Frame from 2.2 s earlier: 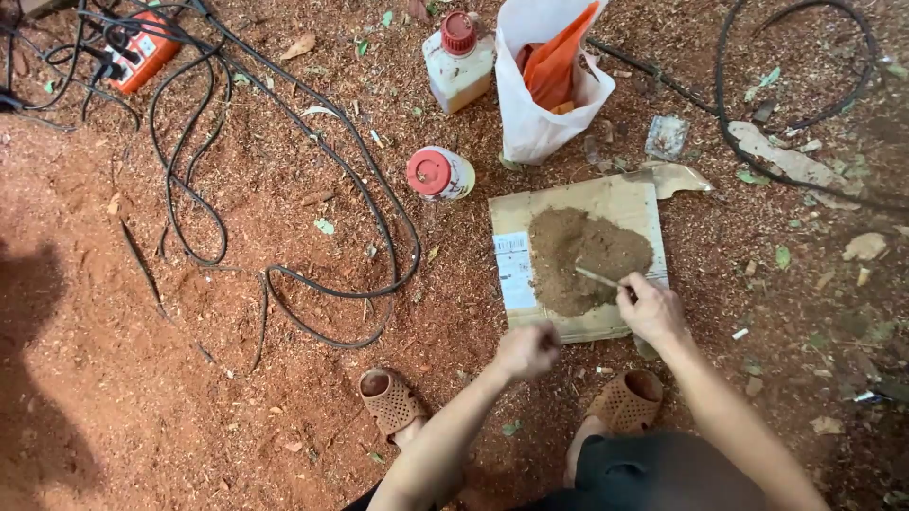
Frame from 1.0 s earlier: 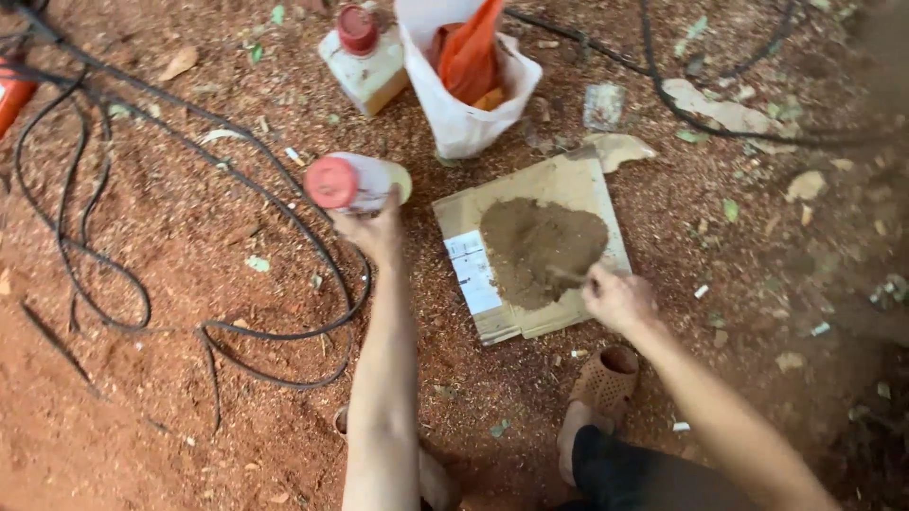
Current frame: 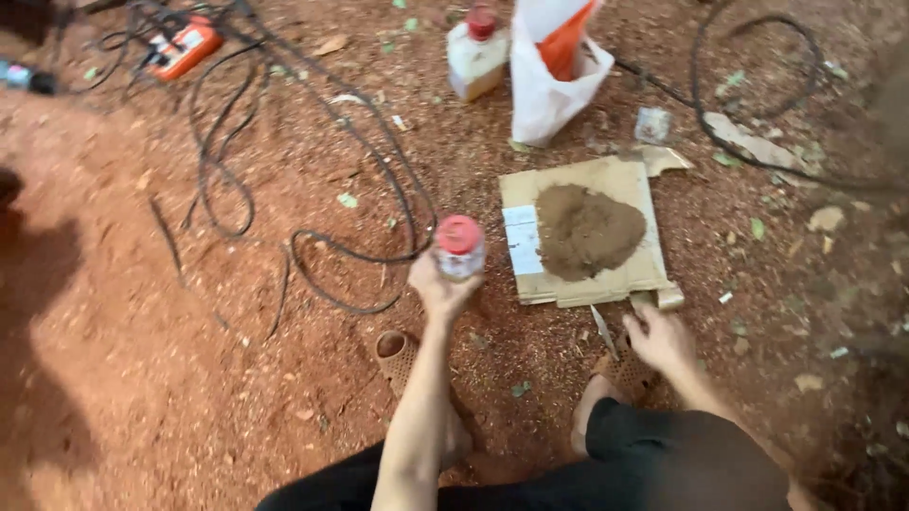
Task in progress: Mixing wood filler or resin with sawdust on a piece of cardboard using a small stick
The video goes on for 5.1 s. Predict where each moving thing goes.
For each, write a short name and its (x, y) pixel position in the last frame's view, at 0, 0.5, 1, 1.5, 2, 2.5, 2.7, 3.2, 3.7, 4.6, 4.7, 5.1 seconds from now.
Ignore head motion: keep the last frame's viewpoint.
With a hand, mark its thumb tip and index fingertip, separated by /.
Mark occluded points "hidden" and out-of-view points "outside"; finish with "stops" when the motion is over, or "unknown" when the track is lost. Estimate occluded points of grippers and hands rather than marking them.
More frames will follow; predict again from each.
white plastic resin bottle: (459, 260) (502, 253) (514, 254) (530, 245) (528, 252) (513, 256) (510, 260) (502, 260) (490, 255) (482, 258) (482, 254) (488, 251)
red screw cap: (457, 234) (512, 232) (524, 236) (536, 239) (548, 243) (540, 244) (537, 251) (530, 253) (605, 293) (567, 336) stops
small flat mixing stick: (604, 329) (604, 329) (604, 329) (604, 329) (604, 329) (604, 329) (604, 329) (604, 329) (606, 328) (610, 327) (623, 297) (599, 245)
left hand: (484, 268)/(447, 245) (512, 280)/(478, 254) (524, 281)/(483, 247) (537, 277)/(502, 236) (529, 285)/(504, 238) (508, 287)/(487, 241) (503, 295)/(484, 245) (503, 291)/(483, 244) (496, 283)/(466, 239) (509, 274)/(467, 241) (508, 271)/(465, 239) (511, 270)/(474, 233)
right hand: (628, 322)/(637, 315) (501, 229)/(533, 232) unknown

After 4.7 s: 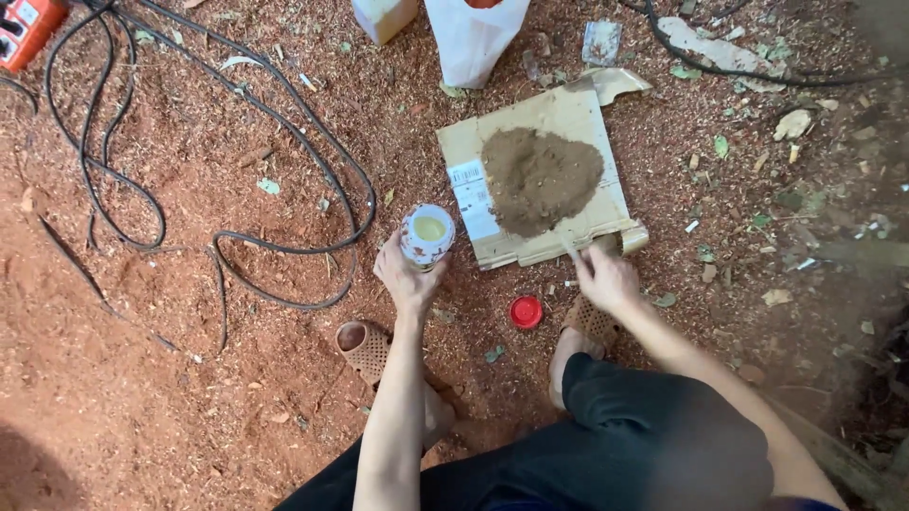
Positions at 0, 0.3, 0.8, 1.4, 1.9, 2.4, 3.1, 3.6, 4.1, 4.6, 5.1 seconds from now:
white plastic resin bottle: (425, 240) (431, 236) (434, 233) (418, 234) (439, 217) (465, 178) (473, 181) (486, 178) (487, 168) (484, 173) (486, 166)
small flat mixing stick: (577, 258) (546, 208) (533, 203) (521, 237) (557, 204) (586, 216) (567, 262) stops
left hand: (453, 256)/(402, 229) (456, 255)/(408, 222) (455, 254)/(411, 221) (443, 251)/(395, 224) (451, 237)/(416, 198) (476, 212)/(446, 164) (498, 190)/(462, 180) (519, 192)/(466, 177) (512, 188)/(466, 168) (506, 193)/(461, 169) (498, 196)/(463, 154)
right hand: (575, 262)/(582, 262) (545, 219)/(551, 215) (534, 218)/(534, 211) (535, 242)/(535, 235) (563, 213)/(565, 206) (585, 231)/(585, 227) (557, 277)/(562, 264) (558, 273)/(563, 262) (551, 268)/(557, 260) stops

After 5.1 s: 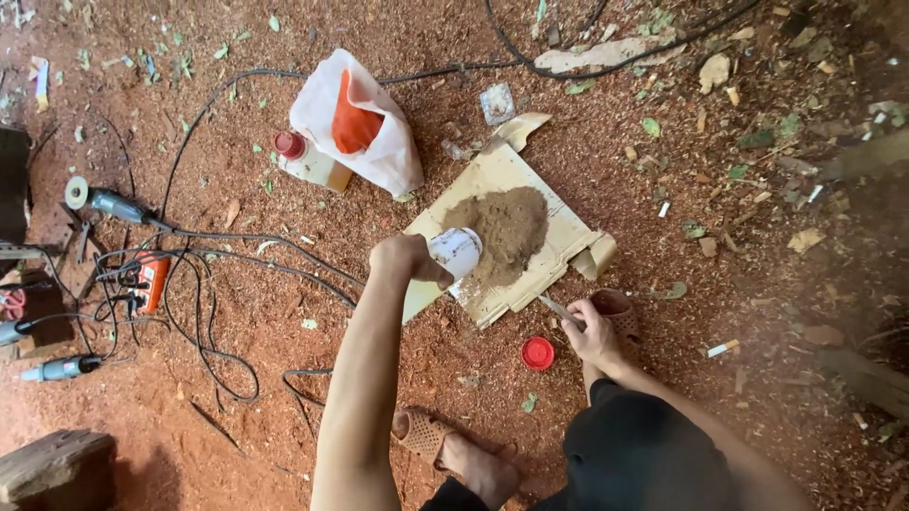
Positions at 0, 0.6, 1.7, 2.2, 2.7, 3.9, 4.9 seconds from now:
white plastic resin bottle: (433, 270) (432, 265) (432, 264) (431, 276) (420, 287) (433, 267) (431, 267)

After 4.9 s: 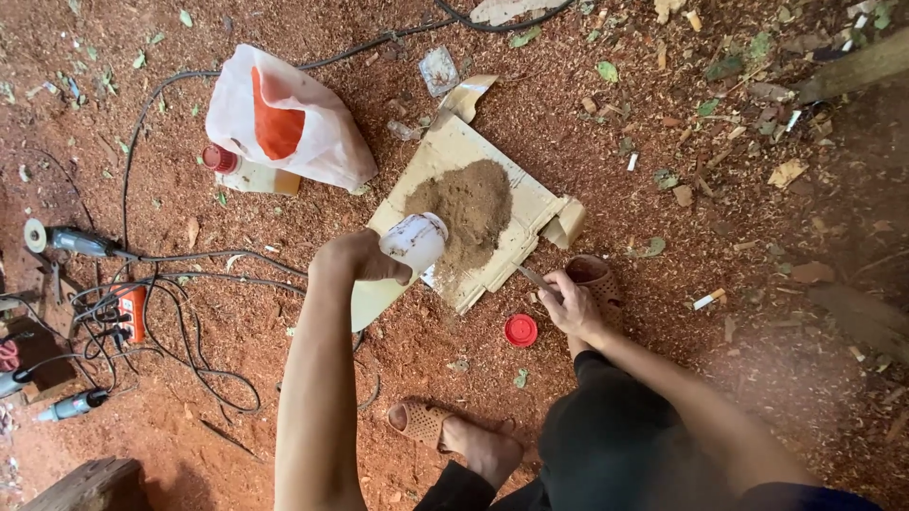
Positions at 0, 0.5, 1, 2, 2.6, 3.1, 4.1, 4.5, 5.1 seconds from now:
left hand: (409, 289)/(377, 260) (412, 288)/(378, 260) (414, 285)/(377, 258) (395, 300)/(374, 263) (397, 295)/(359, 256) (402, 286)/(365, 246) (408, 291)/(366, 256) (408, 293)/(372, 252) (394, 301)/(365, 256)

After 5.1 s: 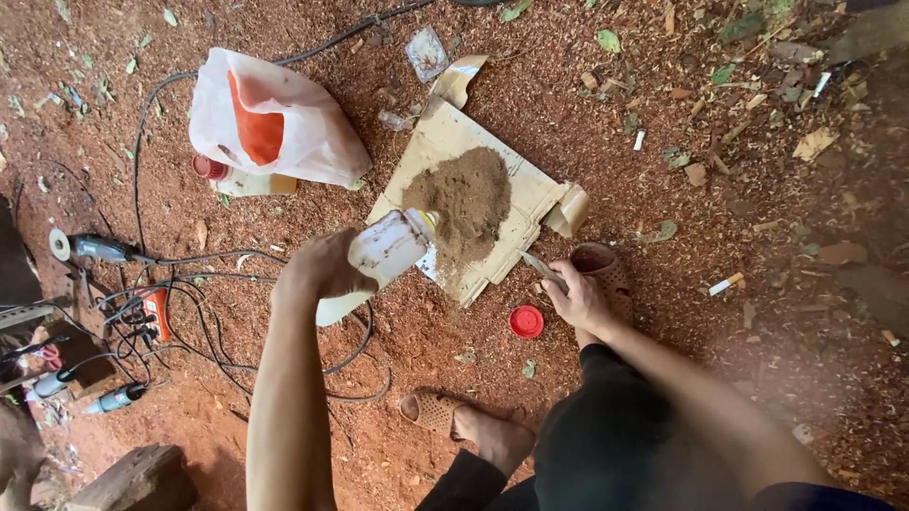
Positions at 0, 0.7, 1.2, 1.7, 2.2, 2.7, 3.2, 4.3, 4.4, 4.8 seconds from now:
white plastic resin bottle: (366, 265) (392, 258) (399, 257) (411, 261) (422, 280) (438, 291) (403, 328) (423, 333) stops
red screw cap: (525, 321) (525, 321) (525, 321) (525, 321) (525, 321) (525, 321) (525, 321) (525, 321) (532, 353) (530, 355)
small flat mixing stick: (544, 271) (540, 271) (542, 274) (484, 241) (468, 234) (480, 231) (485, 228) (498, 240) stops
left hand: (385, 296)/(357, 251) (410, 284)/(375, 240) (414, 284)/(381, 239) (419, 289)/(390, 243) (430, 307)/(418, 270) (449, 320)/(446, 274) (425, 331)/(379, 324) (449, 334)/(397, 330) stops
right hand: (545, 284)/(547, 271) (551, 282)/(549, 273) (553, 280)/(550, 271) (501, 252)/(502, 244) (494, 236)/(490, 235) (496, 230)/(492, 228) (510, 229)/(507, 222) (577, 363)/(546, 318) (577, 360)/(548, 318) (572, 355)/(548, 323)

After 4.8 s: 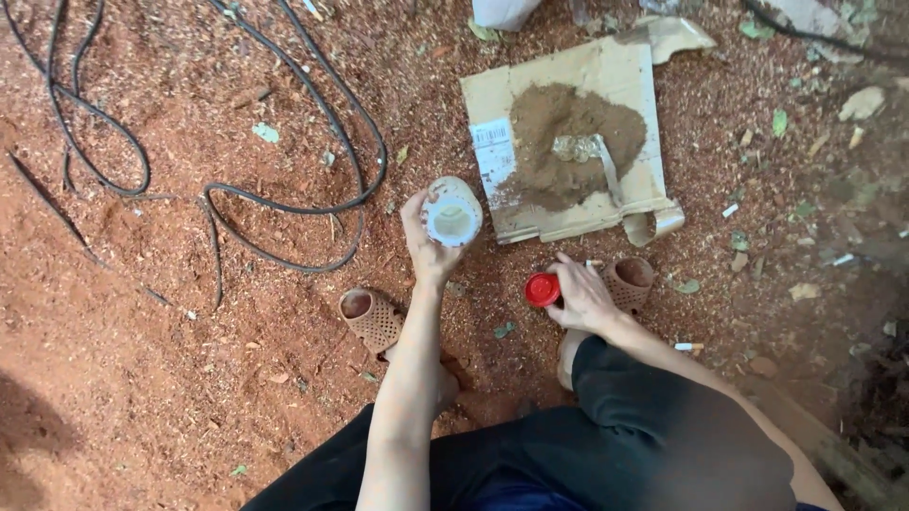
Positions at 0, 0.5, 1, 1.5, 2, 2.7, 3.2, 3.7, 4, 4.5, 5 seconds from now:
white plastic resin bottle: (450, 212) (456, 210) (457, 207) (460, 205) (459, 199) (470, 198) (489, 197) (486, 180) (493, 182) (457, 177) (532, 116)
red screw cap: (541, 290) (501, 209) (480, 231) (481, 235) (472, 228) (486, 220) (520, 166) (544, 129) (535, 146) (464, 189) (553, 58)
left hand: (478, 227)/(427, 189) (476, 228)/(430, 188) (476, 224)/(432, 183) (476, 225)/(430, 185) (482, 216)/(426, 187) (493, 222)/(455, 187) (504, 224)/(468, 177) (504, 211)/(463, 160) (506, 213)/(479, 169) (486, 200)/(438, 162) (544, 159)/(495, 83)
right hand: (549, 306)/(549, 268) (526, 227)/(518, 179) (560, 217)/(588, 168) (469, 246)/(498, 199) (466, 241)/(499, 198) (504, 234)/(504, 185) unknown

